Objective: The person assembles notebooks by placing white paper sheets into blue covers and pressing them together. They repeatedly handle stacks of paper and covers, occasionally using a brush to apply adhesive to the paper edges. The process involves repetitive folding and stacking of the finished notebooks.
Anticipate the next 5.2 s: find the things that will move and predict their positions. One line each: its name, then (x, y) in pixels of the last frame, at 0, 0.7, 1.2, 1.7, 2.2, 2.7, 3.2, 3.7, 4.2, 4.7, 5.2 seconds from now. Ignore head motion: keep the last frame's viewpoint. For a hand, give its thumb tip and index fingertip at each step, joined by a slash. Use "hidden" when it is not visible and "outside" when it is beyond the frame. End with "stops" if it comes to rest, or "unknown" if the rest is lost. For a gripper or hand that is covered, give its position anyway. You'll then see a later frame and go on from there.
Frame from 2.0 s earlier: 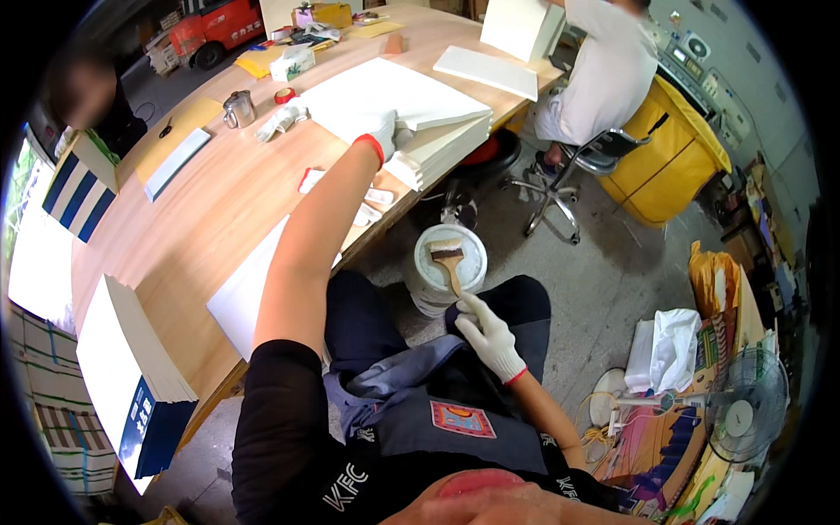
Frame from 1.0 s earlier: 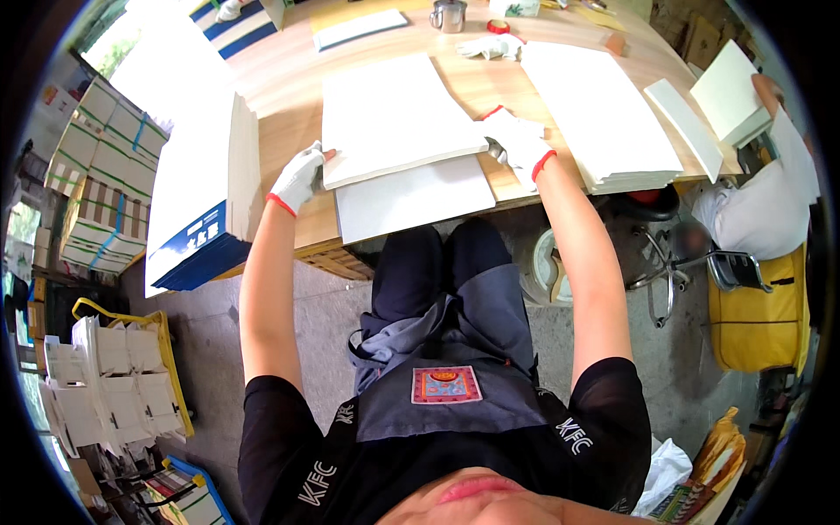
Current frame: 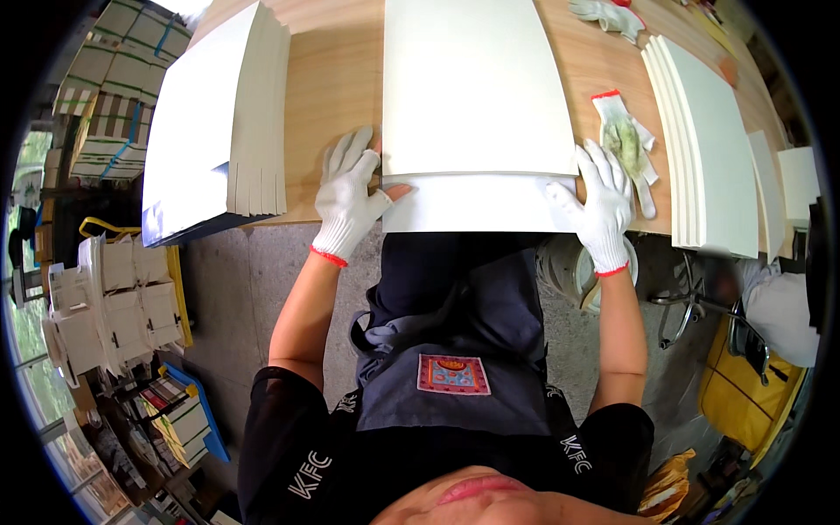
white paper block: (472, 81) (480, 96) (464, 91) (478, 91) (500, 74) stops
blue cover with white reverse: (475, 203) (475, 203) (475, 203) (475, 203) (504, 204) (486, 148) stops
stained white glove with red cuff: (626, 144) (626, 144) (626, 144) (626, 144) (626, 144) (626, 144) (626, 144) (615, 143) (458, 165) (380, 171) (613, 165)
left hand: (403, 189)/(377, 147) (399, 196)/(376, 153) (404, 195)/(378, 162) (401, 197)/(384, 146) (422, 213)/(446, 176) (423, 144)/(415, 123) (416, 144)/(421, 113) (427, 149)/(505, 153) (443, 124)/(518, 135) (435, 130)/(521, 146) (448, 146)/(513, 141)
right hand: (551, 185)/(579, 149) (551, 192)/(580, 152) (552, 190)/(580, 149) (548, 190)/(578, 149) (560, 179)/(581, 143) (522, 146)/(541, 129) (517, 144)/(541, 137) (617, 140)/(618, 117) (468, 190)/(460, 177) (384, 193)/(384, 177) (618, 163)/(619, 140)

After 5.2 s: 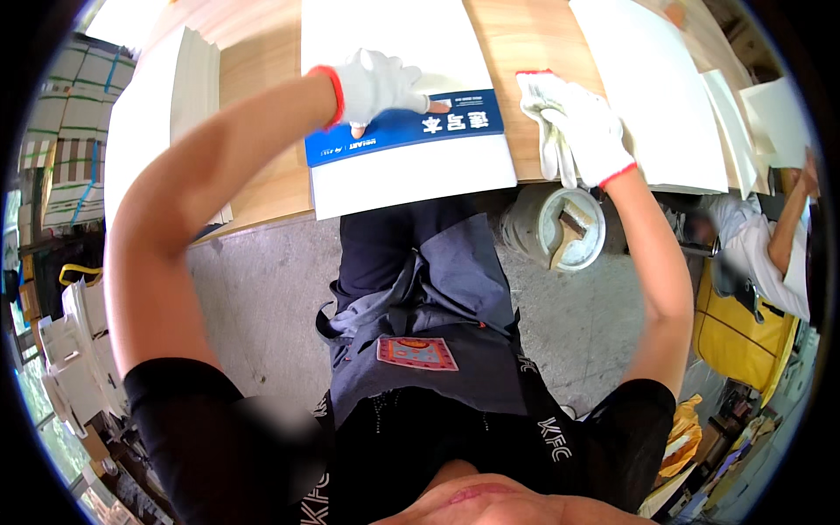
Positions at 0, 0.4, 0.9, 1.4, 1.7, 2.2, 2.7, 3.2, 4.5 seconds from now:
white paper block: (394, 37) (394, 37) (394, 37) (394, 37) (397, 42) (363, 39) (118, 143) (124, 169) (132, 143)
blue cover with white reverse: (404, 127) (404, 127) (404, 127) (404, 127) (398, 113) (385, 94) (149, 217) (154, 215) (126, 241)
left hand: (372, 127)/(438, 111) (307, 176)/(335, 161) (303, 167)/(323, 160) (310, 159)/(330, 149) (323, 117)/(333, 118) (305, 106)/(312, 106) (90, 254)/(90, 233) (116, 240)/(117, 234) (624, 79)/(623, 113)
right hand: (552, 113)/(550, 90) (527, 102)/(522, 83) (517, 141)/(507, 132) (537, 109)/(540, 83) (541, 106)/(555, 90) (470, 27)/(440, 30) (224, 48)/(226, 34) (175, 128)/(208, 108) (468, 244)/(457, 243)

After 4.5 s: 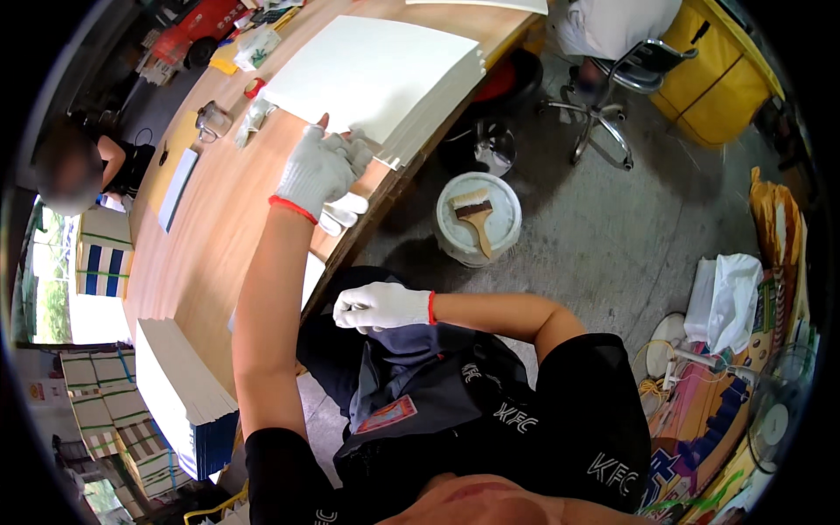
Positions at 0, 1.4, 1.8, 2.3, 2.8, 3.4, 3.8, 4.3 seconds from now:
white paper block: (370, 76) (242, 261) (232, 276) (229, 282) (226, 284) (217, 295) (213, 298) (197, 294)
blue cover with white reverse: (310, 276) (310, 276) (310, 276) (310, 276) (310, 276) (310, 276) (310, 276) (303, 304)
left hand: (322, 118)/(351, 131) (229, 318)/(229, 313) (280, 348)/(247, 344) (281, 349)/(253, 346) (279, 352)/(250, 344) (280, 348)/(253, 346) (280, 348)/(253, 347) (290, 358)/(258, 327)
right hand: (341, 322)/(347, 324) (280, 220)/(294, 224) (306, 246)/(291, 213) (317, 257)/(297, 219) (317, 261)/(301, 220) (318, 254)/(300, 220) unknown

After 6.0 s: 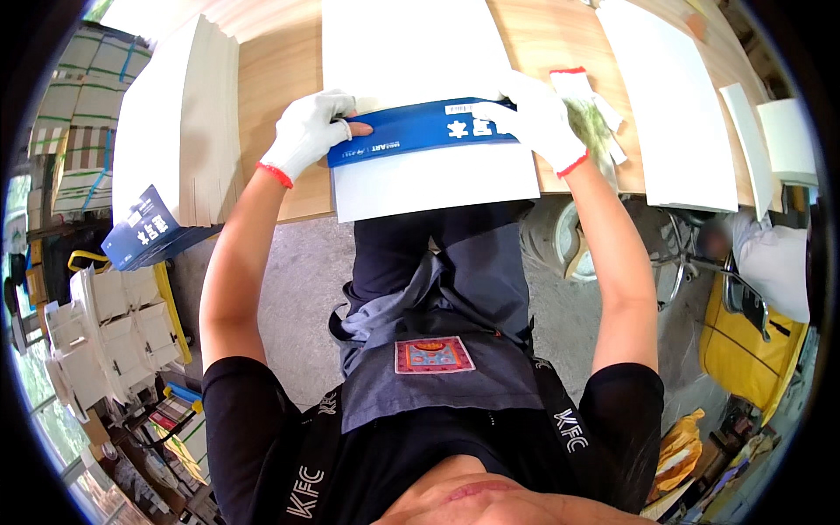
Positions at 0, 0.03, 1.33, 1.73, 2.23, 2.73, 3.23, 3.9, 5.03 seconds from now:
white paper block: (413, 55) (413, 55) (413, 55) (413, 55) (413, 55) (418, 39) (408, 30) (139, 140) (145, 124)
blue cover with white reverse: (420, 129) (420, 128) (445, 124) (445, 124) (445, 124) (417, 109) (423, 93) (169, 196) (131, 229)
stained white glove with red cuff: (588, 121) (588, 121) (329, 162) (355, 148) (584, 126) (592, 131) stops
left hand: (365, 130)/(344, 122) (364, 130)/(346, 118) (381, 102)/(462, 109) (369, 113)/(443, 97) (421, 156)/(456, 124) (345, 133)/(354, 132) (322, 101)/(329, 102) (124, 225)/(125, 223) (619, 113)/(606, 104)
right hand: (477, 111)/(497, 99) (477, 110)/(497, 98) (356, 185)/(349, 170) (377, 172)/(371, 162) (586, 105)/(580, 82) (541, 79)/(536, 77) (500, 36)/(480, 35) (183, 90)/(215, 73) (429, 254)/(433, 241)

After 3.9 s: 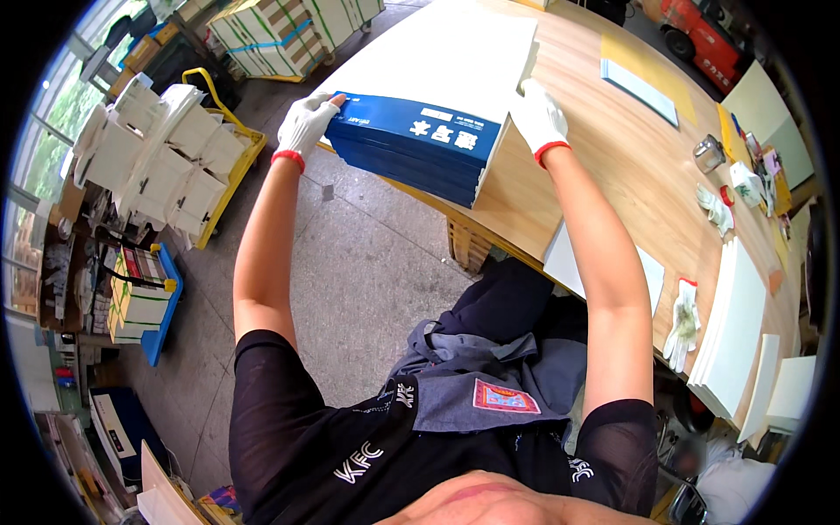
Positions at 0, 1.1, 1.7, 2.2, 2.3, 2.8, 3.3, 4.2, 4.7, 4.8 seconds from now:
white paper block: (440, 66) (495, 72) stops
white paper block: (735, 328) (735, 328) (734, 330) (674, 235) (645, 219) (631, 212) (627, 211) (629, 211) (636, 216) (638, 216)
left hand: (345, 96)/(334, 96) (708, 311)/(699, 304) (723, 316)/(718, 316) (624, 177)/(622, 177) (592, 179)/(590, 164) (543, 226)/(546, 187) (538, 251)/(536, 217) (541, 252)/(542, 216) (538, 250)/(543, 215) (535, 248)/(542, 213)
right hand: (504, 80)/(519, 92) (575, 329)/(570, 323) (601, 361)/(592, 353) (716, 307)/(700, 296) (692, 276)/(677, 275) (656, 284)/(673, 274) (628, 303)/(658, 286) stops

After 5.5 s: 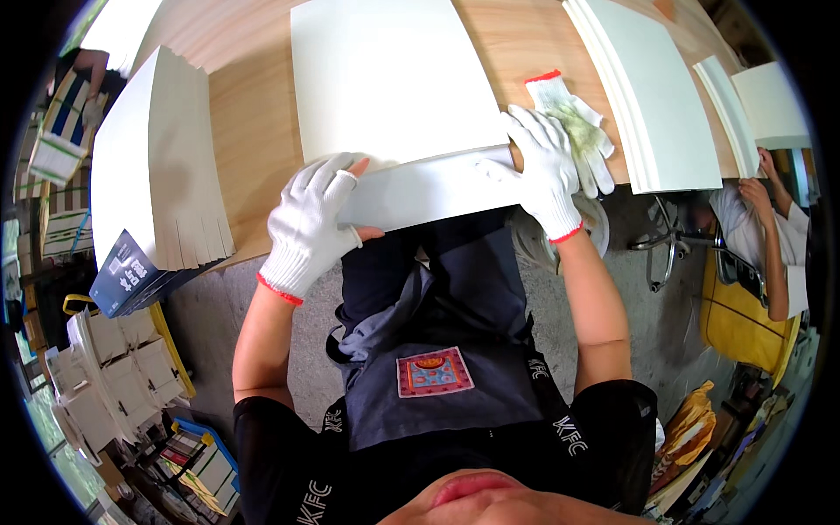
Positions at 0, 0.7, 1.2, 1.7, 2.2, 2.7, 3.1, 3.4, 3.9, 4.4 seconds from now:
white paper block: (391, 79) (391, 79) (391, 79) (391, 79) (391, 79) (391, 79) (391, 79) (391, 79) (391, 56) (329, 78)
blue cover with white reverse: (427, 189) (408, 140) (408, 143) (404, 145) (408, 143) (408, 143) (408, 143) (408, 143) (394, 134) (364, 146)
stained white glove with red cuff: (574, 127) (574, 127) (574, 127) (545, 132) (318, 186) (292, 193) (560, 124) (557, 99) stops
left hand: (366, 229)/(365, 164) (353, 148)/(343, 129) (345, 153)/(404, 114) (353, 145)/(435, 131) (385, 131)/(455, 128) (348, 129)/(429, 126) (372, 136)/(445, 126) (375, 197)/(389, 163) (322, 144)/(326, 136) (269, 163)/(268, 145)
right hand: (483, 162)/(509, 116) (444, 124)/(473, 100) (440, 123)/(455, 105) (555, 137)/(551, 115) (370, 189)/(367, 179) (332, 199)/(321, 188) (567, 123)/(560, 98) (536, 116)/(522, 83) (495, 134)/(481, 104) (467, 49)/(447, 49)

